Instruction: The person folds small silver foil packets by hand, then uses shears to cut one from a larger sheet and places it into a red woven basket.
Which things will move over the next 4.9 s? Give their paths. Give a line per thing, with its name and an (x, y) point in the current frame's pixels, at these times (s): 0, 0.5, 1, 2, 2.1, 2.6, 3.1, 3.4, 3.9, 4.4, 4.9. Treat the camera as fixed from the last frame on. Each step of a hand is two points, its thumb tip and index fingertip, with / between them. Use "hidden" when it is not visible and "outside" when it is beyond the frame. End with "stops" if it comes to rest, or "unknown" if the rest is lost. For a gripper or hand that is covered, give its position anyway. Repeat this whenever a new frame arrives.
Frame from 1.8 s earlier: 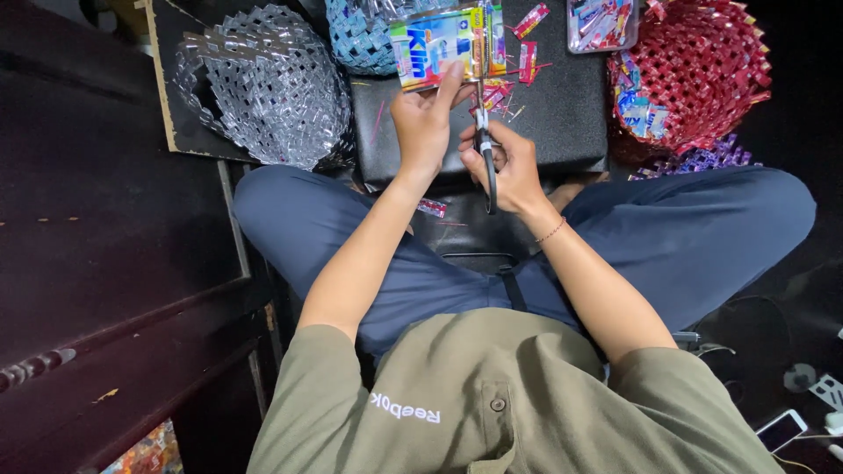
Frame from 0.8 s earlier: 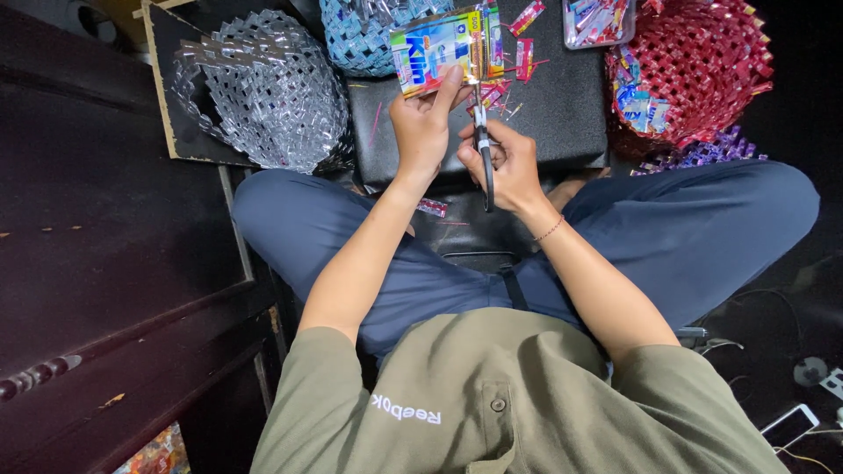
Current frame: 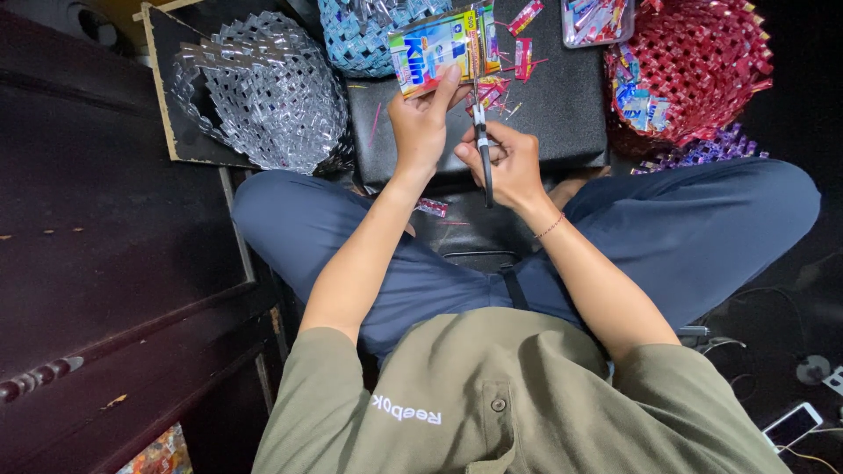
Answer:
black and white scissors: (481, 126) (481, 125) (481, 128) (501, 109) (500, 110) (495, 113) (501, 112) (566, 75) (584, 70) (590, 73) (508, 123)
colorful Klin foil packet: (435, 53) (436, 52) (428, 53) (460, 74) (461, 74) (460, 81) (453, 83) (476, 83) (496, 96) (491, 89) (418, 45)
left hand: (454, 77)/(456, 71) (455, 77)/(457, 71) (447, 72)/(454, 68) (476, 96)/(474, 92) (475, 96)/(474, 92) (478, 94)/(468, 97) (470, 91)/(462, 96) (484, 105)/(483, 100) (489, 125)/(491, 114) (507, 121)/(506, 109) (444, 70)/(444, 65)
right hand: (456, 152)/(465, 146) (460, 151)/(467, 144) (461, 155)/(464, 143) (479, 132)/(480, 124) (478, 132)/(480, 127) (475, 123)/(477, 128) (482, 116)/(485, 127) (540, 83)/(537, 82) (529, 110)/(552, 77) (529, 108)/(553, 76) (488, 149)/(482, 123)

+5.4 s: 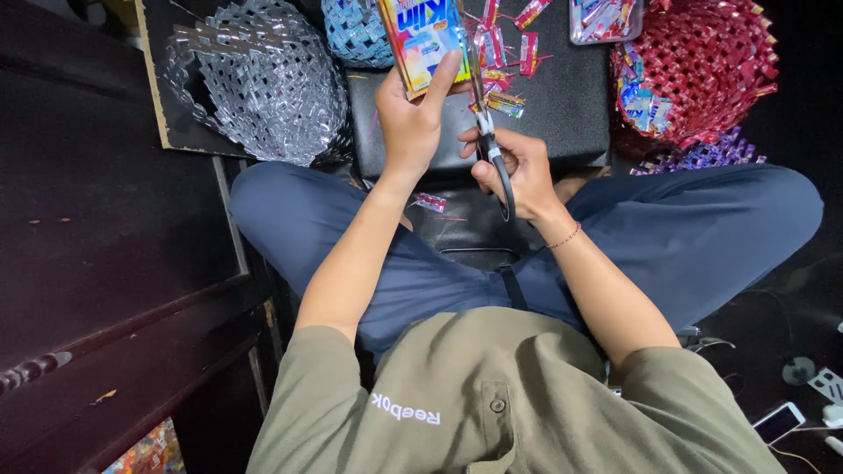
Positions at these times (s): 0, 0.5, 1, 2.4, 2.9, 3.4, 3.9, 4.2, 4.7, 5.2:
black and white scissors: (486, 133) (489, 131) (491, 131) (491, 130) (491, 131) (495, 130) (498, 129) (502, 126) (506, 122) (509, 118)
colorful Klin foil packet: (427, 41) (436, 45) (436, 45) (438, 46) (443, 46) (447, 50) (453, 56) (460, 60) (468, 66) (473, 70)
left hand: (454, 66)/(451, 56) (461, 70)/(457, 63) (461, 70)/(457, 63) (461, 71)/(458, 65) (464, 73)/(460, 72) (469, 77)/(468, 73) (474, 83)/(472, 78) (480, 87)/(477, 86) (485, 95)/(483, 90) (491, 99)/(488, 97)
right hand: (471, 168)/(464, 139) (472, 166)/(467, 137) (473, 165)/(468, 135) (470, 164)/(477, 149) (472, 164)/(475, 146) (474, 161)/(478, 144) (475, 159)/(482, 146) (479, 156)/(485, 140) (485, 150)/(487, 140) (488, 144)/(491, 137)

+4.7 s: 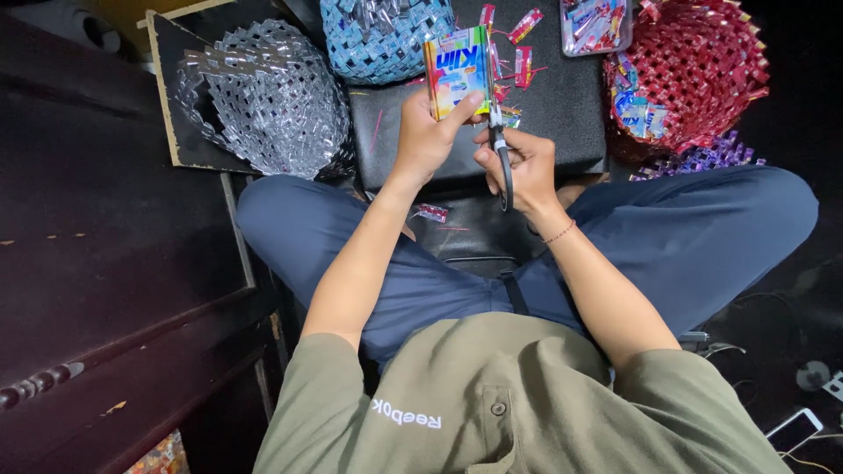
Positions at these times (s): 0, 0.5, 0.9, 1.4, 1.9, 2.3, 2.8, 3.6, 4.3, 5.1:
black and white scissors: (497, 126) (500, 122) (501, 122) (541, 90) (574, 76) (574, 79) (537, 102) (509, 106) (544, 119) (539, 86)
colorful Klin foil packet: (457, 74) (462, 77) (463, 82) (456, 78) (493, 125) (500, 91) (484, 92) (433, 55) (447, 52) (457, 51)
left hand: (475, 101)/(474, 97) (481, 105)/(478, 103) (480, 107)/(479, 107) (473, 101)/(471, 101) (486, 152)/(477, 144) (472, 102)/(471, 97) (496, 108)/(484, 115) (448, 77)/(446, 77) (461, 84)/(458, 82) (453, 78)/(455, 69)
right hand: (477, 154)/(479, 145) (480, 148)/(483, 142) (481, 146)/(483, 138) (523, 99)/(513, 111) (524, 113)/(547, 83) (522, 121)/(544, 89) (478, 133)/(504, 110) (484, 137)/(489, 118) (531, 145)/(557, 126) (522, 106)/(533, 97)

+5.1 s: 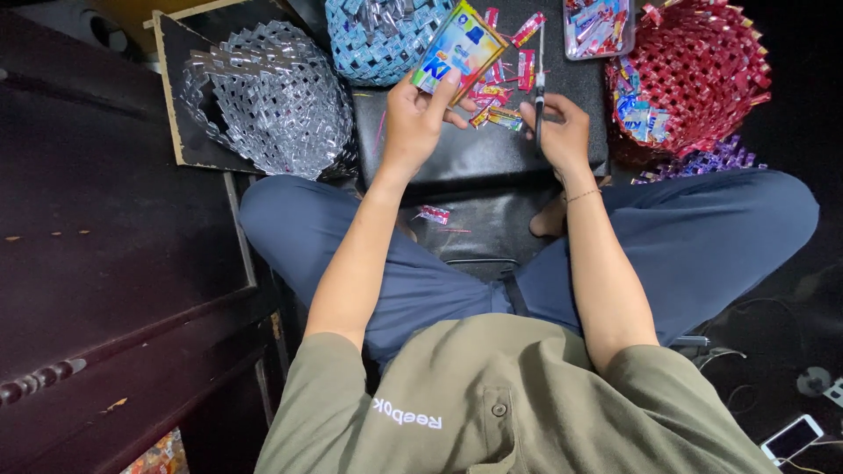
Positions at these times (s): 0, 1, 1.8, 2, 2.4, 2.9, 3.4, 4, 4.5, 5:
black and white scissors: (540, 90) (478, 133) stops
right hand: (523, 110)/(534, 101) (460, 167)/(469, 132) (460, 161)/(467, 128) (461, 159)/(468, 128) (461, 160)/(469, 127) (460, 158)/(468, 129) (461, 157)/(468, 135) stops

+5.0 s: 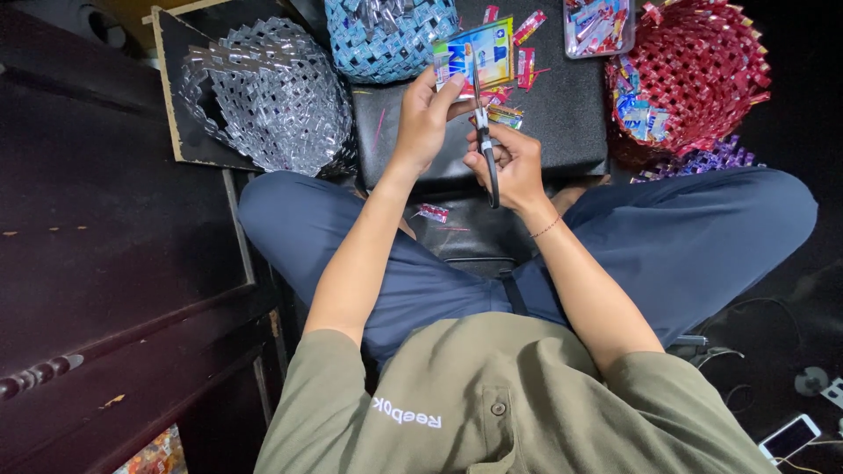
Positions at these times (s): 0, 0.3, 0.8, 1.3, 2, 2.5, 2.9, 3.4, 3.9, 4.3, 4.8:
black and white scissors: (483, 128) (483, 127) (483, 127) (485, 125) (503, 116) (557, 113) (554, 113) (551, 136) stops
colorful Klin foil packet: (474, 58) (472, 59) (476, 66) (481, 69) (487, 75) (481, 68) (485, 74) (492, 116) (482, 95) (491, 108) (499, 98)
left hand: (458, 83)/(470, 71) (457, 84)/(469, 70) (460, 85)/(470, 76) (466, 89)/(475, 71) (476, 93)/(482, 88) (477, 95)/(474, 88) (479, 101)/(469, 101) (487, 134)/(476, 128) (472, 115)/(464, 96) (476, 106)/(477, 87) (484, 98)/(479, 66)
right hand: (464, 159)/(471, 140) (463, 159)/(471, 141) (466, 157)/(473, 139) (468, 154)/(475, 137) (489, 135)/(486, 126) (534, 130)/(567, 118) (551, 139)/(560, 116) (514, 106)/(514, 101) (508, 126)/(510, 114) (511, 106)/(508, 82) (510, 95)/(510, 93)

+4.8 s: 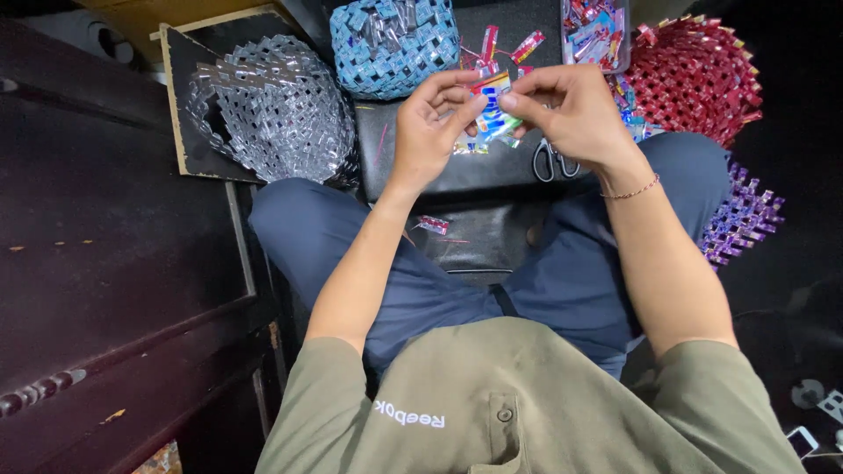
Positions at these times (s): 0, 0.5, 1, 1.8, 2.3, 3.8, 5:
colorful Klin foil packet: (495, 108) (496, 95) (505, 102) (523, 110) (512, 120) (504, 99) (498, 129)
left hand: (481, 107)/(475, 78) (480, 107)/(472, 81) (487, 110)/(485, 78) (517, 112)/(506, 101) (501, 106)/(506, 103) (499, 106)/(499, 83) (499, 123)/(491, 130)
right hand: (506, 104)/(506, 103) (504, 96)/(517, 93) (521, 113)/(516, 49) (530, 90)/(534, 81) (536, 129)/(526, 70) (518, 108)/(525, 82) (504, 131)/(511, 119)

